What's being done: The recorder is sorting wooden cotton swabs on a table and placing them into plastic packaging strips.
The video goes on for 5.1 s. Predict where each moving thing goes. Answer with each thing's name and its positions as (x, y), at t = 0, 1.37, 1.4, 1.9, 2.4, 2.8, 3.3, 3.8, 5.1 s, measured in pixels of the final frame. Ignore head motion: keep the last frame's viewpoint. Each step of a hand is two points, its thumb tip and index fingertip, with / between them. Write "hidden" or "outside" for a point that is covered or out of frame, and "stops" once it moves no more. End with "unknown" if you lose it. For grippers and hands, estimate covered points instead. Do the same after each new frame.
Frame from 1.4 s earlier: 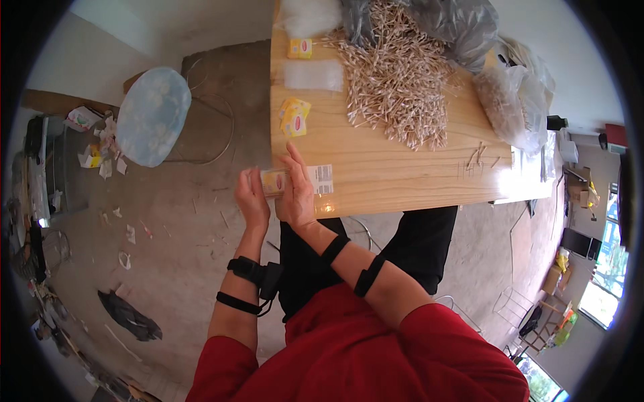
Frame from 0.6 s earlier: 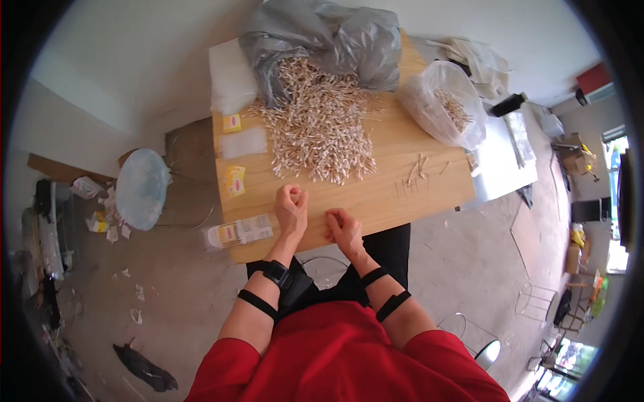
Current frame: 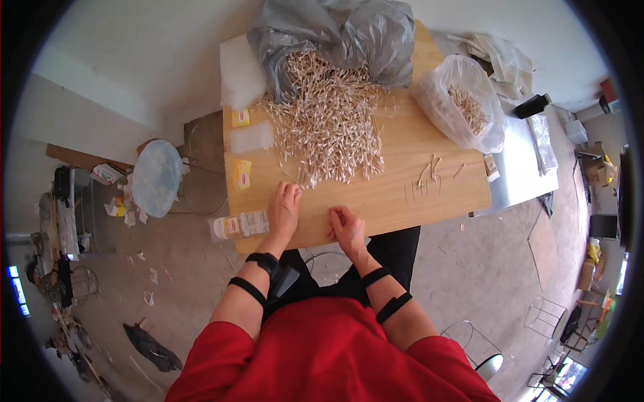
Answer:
left hand: (300, 195)/(297, 190) (301, 217)/(298, 213) (301, 217)/(298, 213) (303, 225)/(300, 218) (301, 227)/(301, 222) (302, 228)/(302, 224) (303, 227)/(302, 220) (305, 228)/(302, 221) (308, 230)/(308, 215)
right hand: (332, 212)/(330, 212) (320, 195)/(321, 193) (321, 197)/(321, 195) (314, 203)/(315, 201) (315, 204)/(311, 203) (316, 216)/(315, 215) (332, 206)/(329, 200) (316, 192)/(314, 189) (341, 197)/(345, 198)

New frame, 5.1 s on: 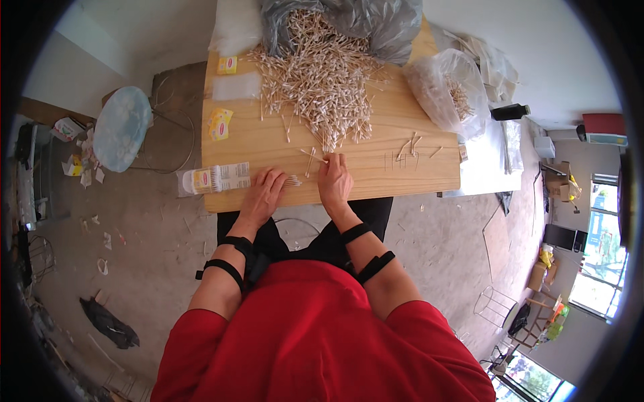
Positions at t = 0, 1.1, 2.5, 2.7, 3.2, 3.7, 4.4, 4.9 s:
left hand: (282, 191)/(285, 175) (283, 187)/(285, 176) (283, 189)/(285, 169) (284, 190)/(286, 166) (285, 192)/(286, 169) (282, 189)/(284, 164) (284, 191)/(283, 163) (281, 187)/(275, 151)
right hand: (321, 160)/(325, 162) (311, 171)/(312, 169) (299, 158)/(302, 157) (290, 149)/(294, 149) (289, 138)/(296, 137) (330, 164)/(337, 165) (306, 161)/(306, 160) (303, 170)/(304, 168)

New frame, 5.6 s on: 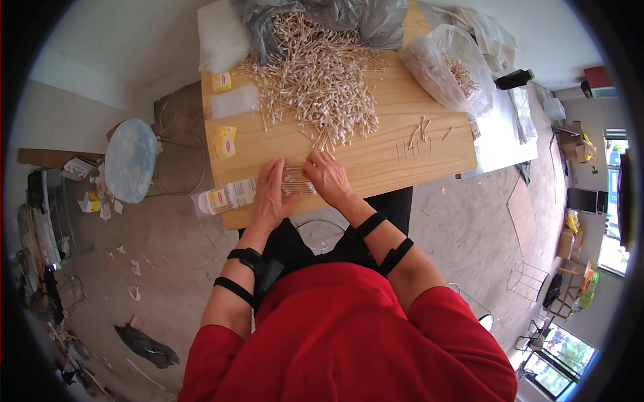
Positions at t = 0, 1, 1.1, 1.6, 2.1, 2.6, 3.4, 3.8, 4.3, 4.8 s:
small bunch of wooden cotton swabs: (295, 180) (301, 178) (300, 177) (298, 179) (296, 178) (292, 176) (269, 182) (254, 186) (265, 183) (276, 180)
left hand: (298, 194)/(281, 158) (301, 190)/(282, 156) (301, 188)/(279, 155) (292, 195)/(282, 163) (297, 189)/(282, 160) (285, 168)/(277, 148) (282, 220)/(257, 195) (286, 221)/(261, 177) (275, 217)/(246, 181) (252, 219)/(225, 184)
right hand: (307, 174)/(308, 172) (327, 169)/(327, 168) (327, 177)/(326, 171) (314, 180)/(313, 161) (313, 186)/(311, 165) (304, 171)/(297, 155) (274, 197)/(269, 165) (268, 197)/(264, 169) (279, 192)/(270, 170) (282, 189)/(276, 165)

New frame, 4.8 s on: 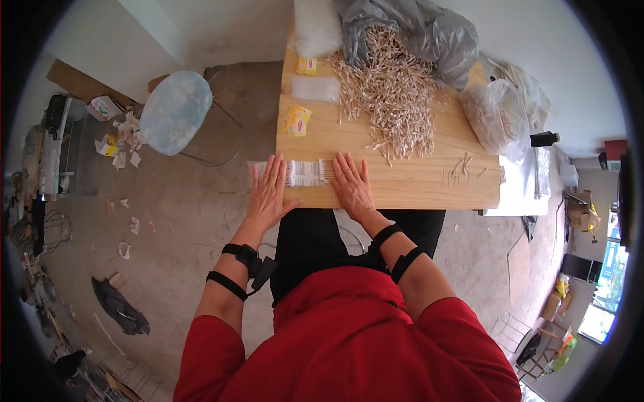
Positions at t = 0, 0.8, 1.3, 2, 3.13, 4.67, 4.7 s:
small bunch of wooden cotton swabs: (331, 172) (304, 174) (309, 171) (296, 175) hidden hidden hidden
left hand: (296, 203)/(283, 160) (302, 213)/(283, 161) (264, 172)/(240, 157) (264, 165)/(263, 173) (242, 250)/(247, 247) unknown
right hand: (334, 182)/(335, 158) (302, 187)/(300, 162) (330, 173)/(330, 154) (297, 169)/(293, 152) (324, 156)/(318, 145) (532, 240)/(543, 238) (531, 240)/(541, 236)

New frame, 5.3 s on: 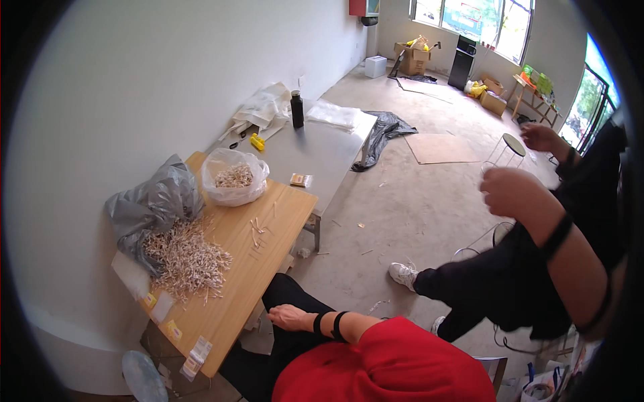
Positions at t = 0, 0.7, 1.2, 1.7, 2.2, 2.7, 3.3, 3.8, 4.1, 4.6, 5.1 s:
large grey plastic bag: (153, 206) (153, 206) (153, 206) (153, 206) (153, 206) (153, 206) (124, 169) (119, 150) (105, 153) (111, 143) (115, 143)
right hand: (272, 318)/(272, 314) (276, 314)/(273, 312) (278, 313)/(274, 311) (279, 311)/(276, 310) (184, 224)/(176, 216) (129, 181)/(114, 167) (107, 191)/(85, 178) (107, 175)/(109, 174) (95, 165)/(97, 164) (104, 142)/(105, 141) (125, 123)/(125, 121)

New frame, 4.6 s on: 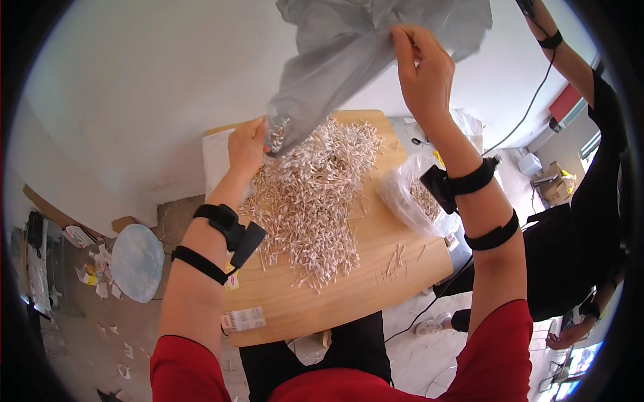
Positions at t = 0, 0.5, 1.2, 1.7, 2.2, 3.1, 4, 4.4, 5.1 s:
large grey plastic bag: (367, 35) (378, 43) (540, 92) (540, 92) (540, 92) hidden hidden hidden hidden
left hand: (265, 122)/(265, 120) (272, 112)/(269, 111) (263, 210)/(249, 162) (254, 331)/(255, 314) (285, 353)/(271, 324) unknown
right hand: (396, 36)/(397, 37) (441, 56)/(440, 51) (443, 217)/(446, 201) (361, 299)/(356, 292) (333, 300)/(328, 295) (334, 331)/(330, 327) (375, 259)/(380, 254) (379, 263)/(377, 258) (248, 311)/(243, 297)

